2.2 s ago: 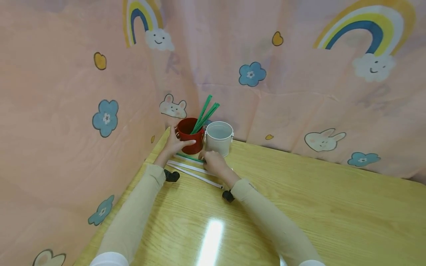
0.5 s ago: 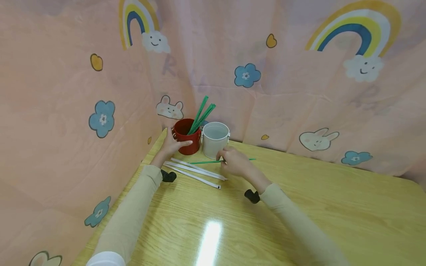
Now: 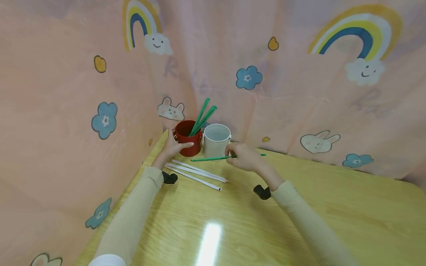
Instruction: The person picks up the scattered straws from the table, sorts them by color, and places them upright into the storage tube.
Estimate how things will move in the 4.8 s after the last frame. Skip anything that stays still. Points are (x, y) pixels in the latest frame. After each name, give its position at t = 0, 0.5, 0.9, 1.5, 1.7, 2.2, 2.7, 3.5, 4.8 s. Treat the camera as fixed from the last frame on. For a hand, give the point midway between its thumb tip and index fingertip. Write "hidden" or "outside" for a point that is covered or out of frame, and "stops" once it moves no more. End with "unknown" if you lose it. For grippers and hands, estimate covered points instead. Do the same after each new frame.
green wrapped straw: (228, 157) (213, 135) (206, 114) (210, 101) (209, 101) (204, 115) (199, 120) (201, 123) (201, 123)
left hand: (192, 134) (192, 134) (192, 134) (192, 134) (192, 134) (191, 134) (192, 134) (192, 134) (187, 146)
right hand: (233, 158) (229, 140) (223, 124) (217, 111) (214, 111) (208, 118) (208, 123) (222, 122) (225, 136)

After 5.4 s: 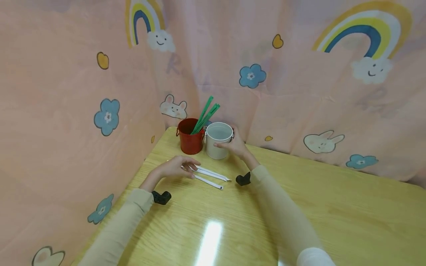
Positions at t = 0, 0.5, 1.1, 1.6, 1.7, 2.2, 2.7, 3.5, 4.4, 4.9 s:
white wrapped straw with dark tip: (195, 177) (192, 175) (190, 178) (195, 164) (196, 157) (195, 120) (213, 109) (227, 125) (232, 130) (232, 130)
left hand: (204, 170) (204, 174) (203, 178) (206, 162) (207, 156) (204, 121) (221, 111) (236, 123) (231, 129) (223, 137)

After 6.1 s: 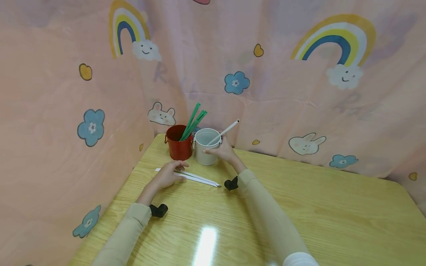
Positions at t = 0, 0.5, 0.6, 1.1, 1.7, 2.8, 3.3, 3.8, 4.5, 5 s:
wide white wrapped straw: (186, 177) (186, 179) (186, 179) (184, 180) (182, 182) (180, 178) (185, 174) (191, 159) (201, 131) (204, 118)
left hand: (194, 172) (194, 174) (194, 175) (194, 178) (192, 181) (190, 177) (195, 173) (202, 157) (208, 133) (211, 121)

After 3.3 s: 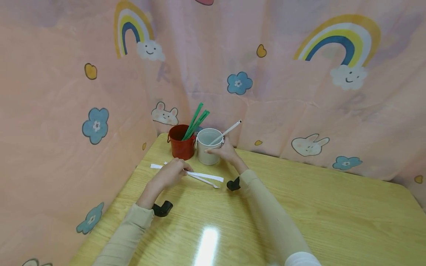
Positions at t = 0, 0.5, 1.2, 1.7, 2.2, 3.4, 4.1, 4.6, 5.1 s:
wide white wrapped straw: (187, 173) (193, 158) (203, 131) (206, 118) (209, 119) (222, 129) (223, 132) (224, 137) (224, 137)
left hand: (197, 173) (204, 157) (210, 132) (213, 120) (215, 119) (228, 130) (226, 132) (217, 141) (208, 162)

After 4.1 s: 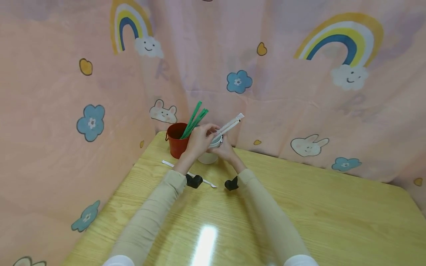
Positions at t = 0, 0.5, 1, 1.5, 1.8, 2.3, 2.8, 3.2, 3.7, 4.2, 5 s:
thin white wrapped straw: (190, 174) (190, 174) (190, 174) (190, 174) (188, 177) (188, 170) (198, 152) (208, 134) (221, 119) (223, 124) (222, 135)
left hand: (224, 131) (216, 140) (206, 161) (199, 170) (197, 177) (195, 169) (205, 151) (215, 133) (227, 120) (228, 124) (227, 134)

